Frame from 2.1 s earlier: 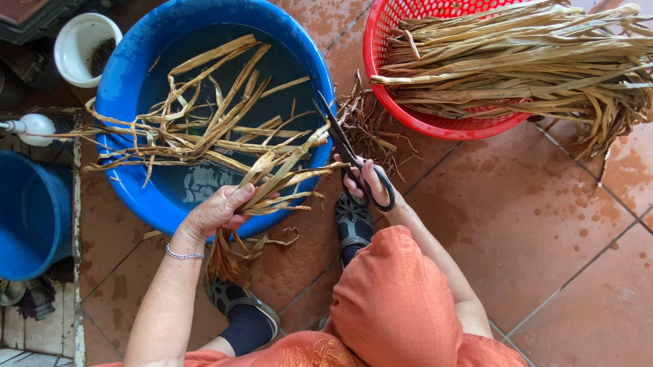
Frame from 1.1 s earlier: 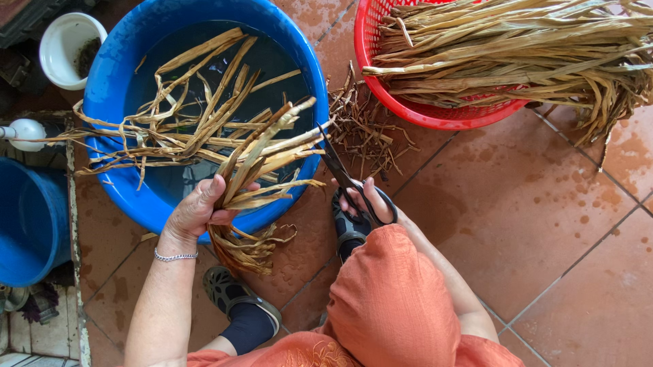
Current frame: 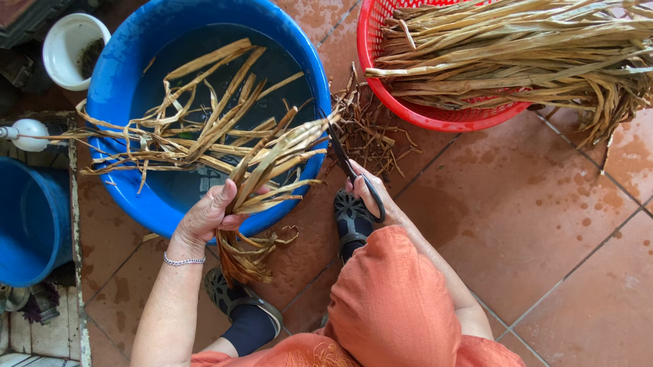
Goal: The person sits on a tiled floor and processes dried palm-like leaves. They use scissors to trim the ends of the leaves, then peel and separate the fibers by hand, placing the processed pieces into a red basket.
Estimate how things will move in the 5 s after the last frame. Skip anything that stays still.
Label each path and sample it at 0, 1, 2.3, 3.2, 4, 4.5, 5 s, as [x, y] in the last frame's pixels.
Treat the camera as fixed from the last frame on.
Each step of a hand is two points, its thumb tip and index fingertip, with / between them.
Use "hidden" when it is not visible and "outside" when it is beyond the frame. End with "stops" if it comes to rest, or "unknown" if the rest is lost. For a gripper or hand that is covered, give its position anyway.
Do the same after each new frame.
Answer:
black metal scissors: [349, 171] [346, 165] [307, 131] [339, 151] [394, 170] [375, 154] [395, 175]
thick bundle of dried leaves: [243, 194] [231, 194] [190, 162] [191, 134] [220, 113] [246, 100] [210, 94]
left hand: [229, 179]/[264, 192] [221, 195]/[249, 199] [161, 139]/[228, 146] [163, 102]/[226, 106] [208, 69]/[264, 81] [244, 63]/[303, 78] [246, 94]/[248, 48]
right hand: [357, 176]/[346, 155] [365, 159]/[329, 166] [313, 144]/[316, 117] [339, 182]/[347, 137] [383, 185]/[396, 161] [367, 182]/[388, 145] [385, 192]/[401, 177]

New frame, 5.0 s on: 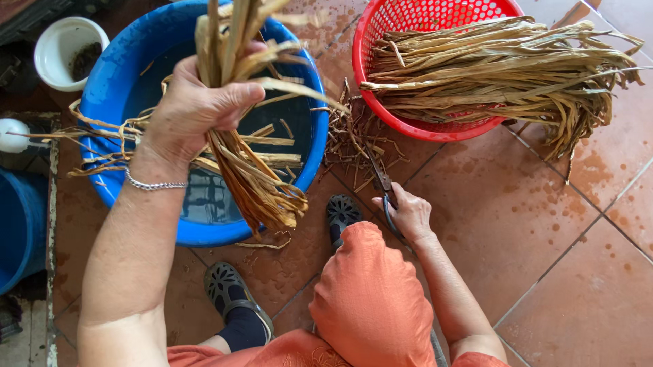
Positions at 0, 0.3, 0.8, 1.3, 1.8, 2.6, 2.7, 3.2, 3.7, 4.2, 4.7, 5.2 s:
black metal scissors: [385, 183] [386, 187] [381, 191] [374, 196] stops
thick bundle of dried leaves: [225, 92] [206, 89] [231, 79] outside [491, 53] hidden hidden hidden hidden hidden hidden hidden
thin bunch of long dried leaf strips: hidden hidden hidden hidden hidden hidden hidden [281, 99] [318, 93] [335, 110] [337, 119] [336, 129]
left hand: [260, 93]/[262, 53] [236, 57]/[242, 56] [249, 43]/[253, 47] [276, 79]/[257, 26] [227, 143]/[219, 124] [270, 188]/[273, 187] [274, 170]/[276, 168] [284, 103]/[298, 114] [312, 101]/[316, 107] [318, 135]/[319, 145] [299, 176]/[298, 183] [283, 201]/[278, 208]
right hand: [375, 200]/[390, 186] [384, 211]/[394, 183] [238, 172]/[249, 119] outside [502, 23]/[500, 34] [326, 129]/[324, 124] [314, 138]/[313, 133] [281, 83]/[271, 99] [319, 41]/[312, 43] [362, 21]/[353, 21] [389, 21]/[379, 13] [414, 13]/[401, 7]

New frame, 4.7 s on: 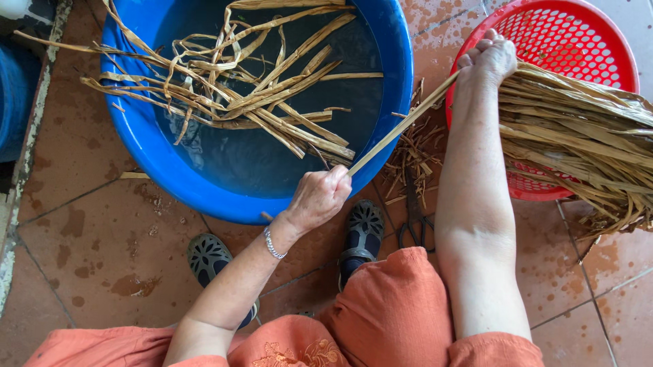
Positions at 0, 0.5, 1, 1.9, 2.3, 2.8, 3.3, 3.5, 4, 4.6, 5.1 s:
thin bunch of long dried leaf strips: [403, 124] [399, 136] [325, 121] [313, 106] [342, 112] [347, 114] [350, 116] [348, 116] [348, 126] [323, 151] [326, 143]
left hand: [347, 176]/[342, 182] [322, 199]/[315, 203] [246, 166]/[250, 166] [275, 162]/[275, 137] [279, 155]/[277, 155] [282, 155]/[278, 153] [298, 165]/[301, 150] [300, 162]/[302, 151] [291, 165]/[291, 159] [509, 149]/[506, 142] [291, 172]/[298, 146]
right hand: [499, 35]/[493, 21] [529, 37]/[520, 25] [412, 33]/[403, 38] [298, 158]/[293, 148] [303, 146]/[302, 145] [305, 151]/[304, 147] [308, 154]/[304, 149] [308, 152]/[305, 149] [305, 169]/[305, 167] [279, 205]/[264, 182] [344, 128]/[334, 120]

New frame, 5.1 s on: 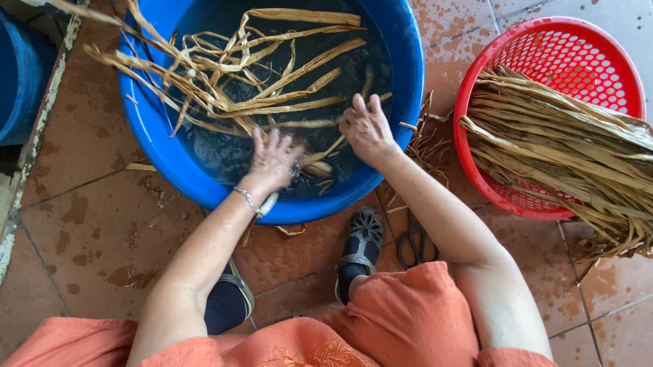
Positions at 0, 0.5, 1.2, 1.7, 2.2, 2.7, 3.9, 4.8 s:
thin bunch of long dried leaf strips: [332, 148] [327, 144] [351, 103] [367, 129] [384, 113] [405, 128] [393, 141] [415, 101]
left hand: [295, 175]/[304, 149] [305, 138]/[315, 130] [332, 101]/[333, 104] [362, 113]/[367, 121] [382, 111]/[384, 119] [372, 169]/[371, 172] [326, 108]/[324, 108] [406, 107]/[402, 116]
right hand: [351, 135]/[341, 126] [345, 152]/[345, 141] [388, 84]/[378, 84] [378, 88]/[367, 89] [406, 71]/[392, 82] [512, 60]/[493, 63] [426, 70]/[422, 69] [448, 58]/[435, 62]

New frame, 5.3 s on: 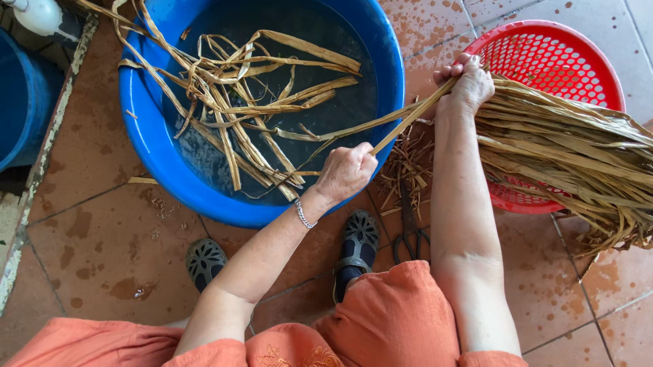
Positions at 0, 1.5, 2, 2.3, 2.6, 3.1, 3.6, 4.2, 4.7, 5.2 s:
thin bunch of long dried leaf strips: [408, 116] [390, 125] [376, 141] [368, 129] [398, 105] [406, 117] [413, 108] [406, 86] [400, 110] [372, 119]
left hand: [369, 153]/[366, 160] [252, 156]/[258, 155] [288, 117]/[290, 114] [366, 95]/[367, 98] [394, 108]/[386, 112] [381, 147]/[377, 153] [330, 179]/[325, 182] [228, 138]/[235, 125] [279, 168]/[281, 170] [368, 74]/[373, 87]
right hand: [481, 51]/[465, 53] [422, 46]/[415, 46] [369, 82]/[361, 80] [374, 79]/[355, 82] [420, 71]/[408, 75] [479, 48]/[467, 50] [524, 52]/[519, 46] [587, 22]/[575, 14] [472, 32]/[461, 36] [379, 73]/[359, 64]

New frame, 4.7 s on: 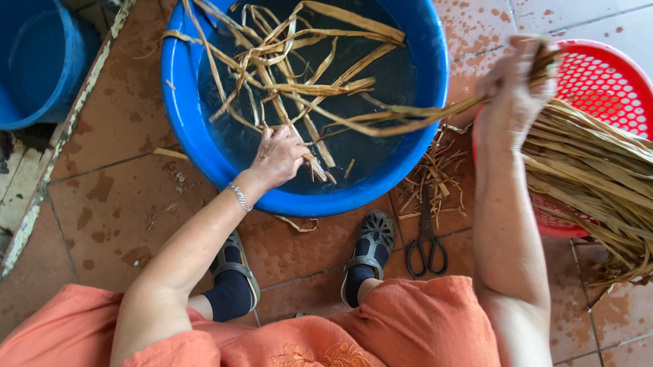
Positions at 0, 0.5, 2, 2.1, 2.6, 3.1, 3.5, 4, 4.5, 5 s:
thin bunch of long dried leaf strips: [439, 114] [411, 120] [414, 117] [419, 122] [446, 112] [440, 86] [397, 110] [402, 122] [427, 111] [440, 110]
left hand: [304, 158]/[306, 160] [414, 74]/[416, 88] [396, 133]/[397, 152] [393, 143]/[393, 161] [358, 176]/[354, 183] [284, 133]/[292, 120] [317, 160]/[320, 157] [395, 89]/[396, 96] [403, 121]/[404, 129] [391, 149]/[388, 160]
right hand: [530, 43]/[516, 47] [428, 74]/[407, 62] [458, 63]/[447, 68] [478, 61]/[466, 64] [552, 64]/[539, 62] [569, 39]/[542, 37] [416, 75]/[417, 69] [416, 79]/[397, 72] [480, 53]/[465, 60] [512, 51]/[498, 54]

